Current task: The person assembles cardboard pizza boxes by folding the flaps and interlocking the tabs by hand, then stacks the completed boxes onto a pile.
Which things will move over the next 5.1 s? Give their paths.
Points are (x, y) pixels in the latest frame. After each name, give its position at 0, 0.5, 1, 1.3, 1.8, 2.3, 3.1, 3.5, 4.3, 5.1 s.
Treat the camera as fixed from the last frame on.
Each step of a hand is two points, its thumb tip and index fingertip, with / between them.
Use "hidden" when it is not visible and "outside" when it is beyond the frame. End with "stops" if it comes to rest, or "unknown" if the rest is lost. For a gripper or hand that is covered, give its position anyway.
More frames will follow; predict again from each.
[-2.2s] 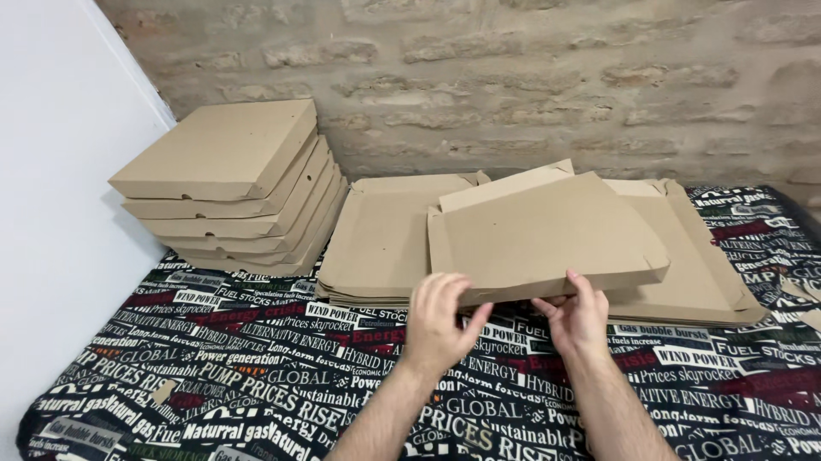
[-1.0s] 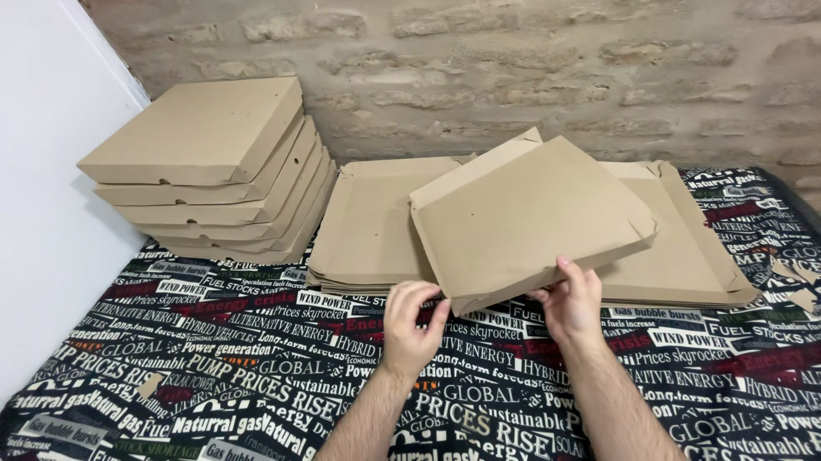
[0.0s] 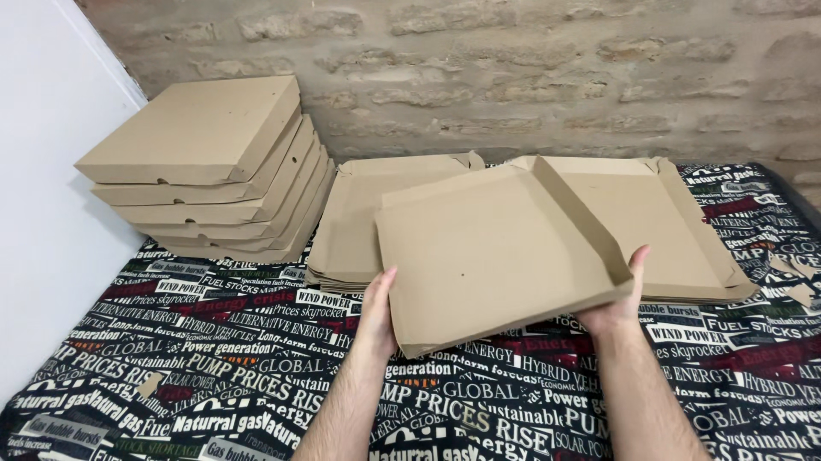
brown cardboard pizza box base: (498, 254) (472, 227) (490, 279) (497, 294) (489, 295) (478, 286) (434, 230) (406, 222) stops
notched cardboard pizza box lid: (639, 227) (639, 227) (639, 227) (639, 227) (639, 227) (639, 227) (639, 227) (639, 227) (639, 227) (611, 217)
left hand: (398, 269)/(402, 269) (417, 279)/(404, 270) (341, 280)/(377, 257) (391, 260)/(410, 259) (389, 259)/(402, 258) (382, 252)/(398, 252) (372, 263)/(379, 266) (380, 266)/(377, 274) (444, 291)/(456, 305) (454, 302)/(457, 318)
right hand: (646, 250)/(589, 242) (535, 269)/(535, 260) (587, 243)/(577, 246) (588, 253)/(577, 257) (582, 257)/(569, 263) (574, 257)/(561, 265) (540, 263)/(522, 241) (495, 282)/(506, 252) (553, 291)/(560, 277) (579, 290)/(589, 277)

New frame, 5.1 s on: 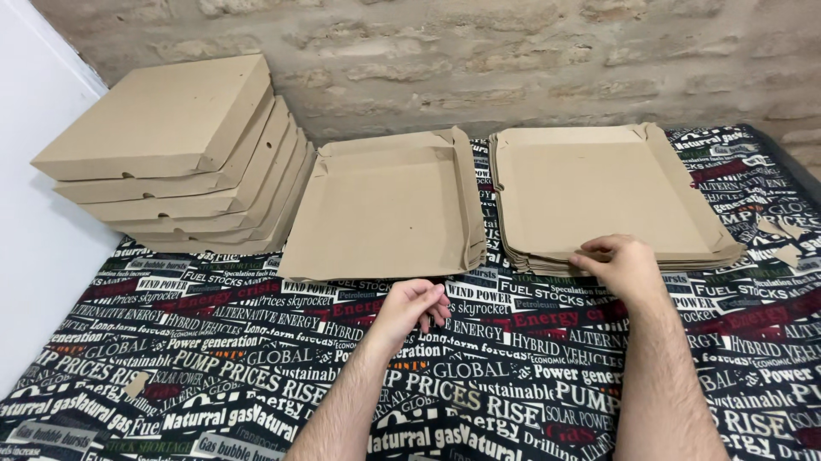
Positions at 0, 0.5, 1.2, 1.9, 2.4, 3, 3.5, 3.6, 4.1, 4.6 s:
notched cardboard pizza box lid: (597, 195) (596, 192) (597, 194) (596, 181) (584, 212) (586, 215) (590, 215) (591, 215) (587, 208) (575, 201)
left hand: (443, 286)/(447, 302) (444, 290)/(448, 303) (439, 286)/(445, 301) (452, 297)/(454, 304) (479, 265)/(465, 240) (489, 251)/(478, 246) (496, 256)/(495, 253) (495, 254)/(493, 253) (487, 258)/(479, 238) (419, 251)/(400, 233)
right hand: (570, 265)/(580, 252) (572, 252)/(576, 246) (548, 260)/(546, 254) (574, 228)/(582, 224) (546, 241)/(548, 230) (522, 254)/(530, 257) (517, 252)/(526, 255) (517, 252)/(525, 255) (509, 262)/(514, 259) (505, 276)/(504, 277)

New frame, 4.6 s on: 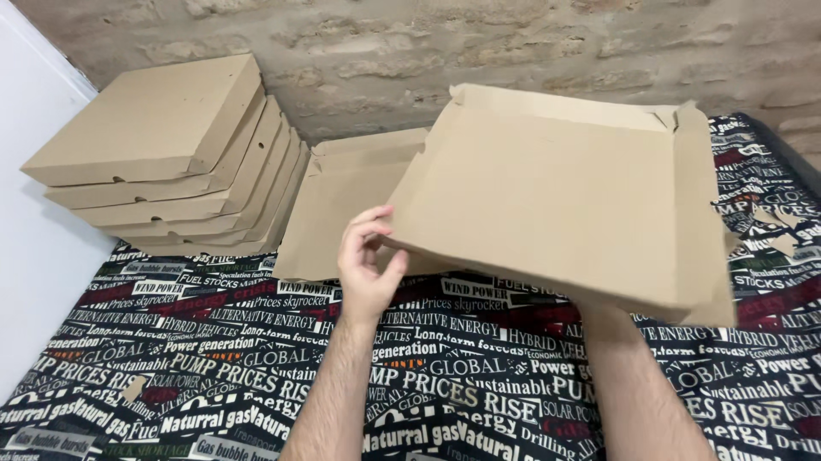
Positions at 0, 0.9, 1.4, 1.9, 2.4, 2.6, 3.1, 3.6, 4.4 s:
notched cardboard pizza box lid: (564, 199) (492, 206) (512, 183) (525, 193) (525, 179) (528, 173) (532, 171) (534, 167) (530, 182)
left hand: (413, 250)/(393, 232) (364, 263)/(355, 250) (474, 298)/(463, 259) (468, 287)/(461, 284) (461, 279)/(454, 277) (454, 276)/(448, 279) (459, 278)/(450, 279) (458, 276)/(451, 279) (451, 274)/(443, 269)
right hand: (500, 273)/(500, 274) (596, 214)/(574, 220) (555, 228)/(546, 230) (567, 220)/(563, 222) (558, 227)/(556, 225) (564, 230)/(562, 226) (560, 228)/(561, 224) (560, 230)/(560, 222) (570, 223)/(562, 211)

